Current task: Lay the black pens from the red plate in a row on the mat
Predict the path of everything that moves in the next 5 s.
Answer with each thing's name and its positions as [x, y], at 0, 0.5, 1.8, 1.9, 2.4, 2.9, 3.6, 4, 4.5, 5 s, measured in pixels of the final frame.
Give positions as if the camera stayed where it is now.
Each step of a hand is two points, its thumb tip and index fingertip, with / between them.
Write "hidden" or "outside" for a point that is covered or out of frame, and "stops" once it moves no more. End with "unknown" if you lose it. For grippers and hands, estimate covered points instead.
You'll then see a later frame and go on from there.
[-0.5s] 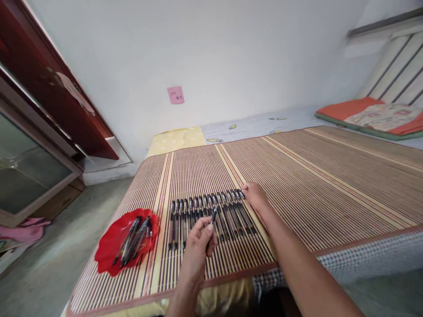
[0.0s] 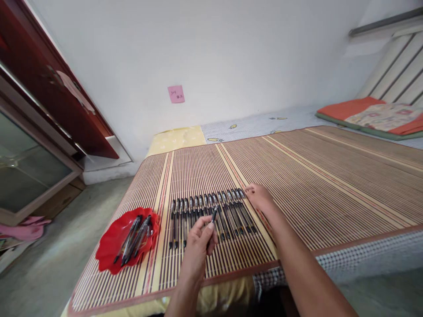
black pen: [213, 217] [208, 218] [208, 219] [208, 219] [213, 217] [214, 215] [215, 211] [214, 215] [204, 218] [208, 219]
left hand: [214, 221]/[215, 220] [212, 221]/[208, 217] [209, 219]/[212, 232] [211, 221]/[211, 230] [211, 221]/[216, 230] [211, 221]/[212, 228] [209, 223]/[209, 230] [213, 222]/[210, 228] [206, 220]/[212, 234] [210, 220]/[216, 236]

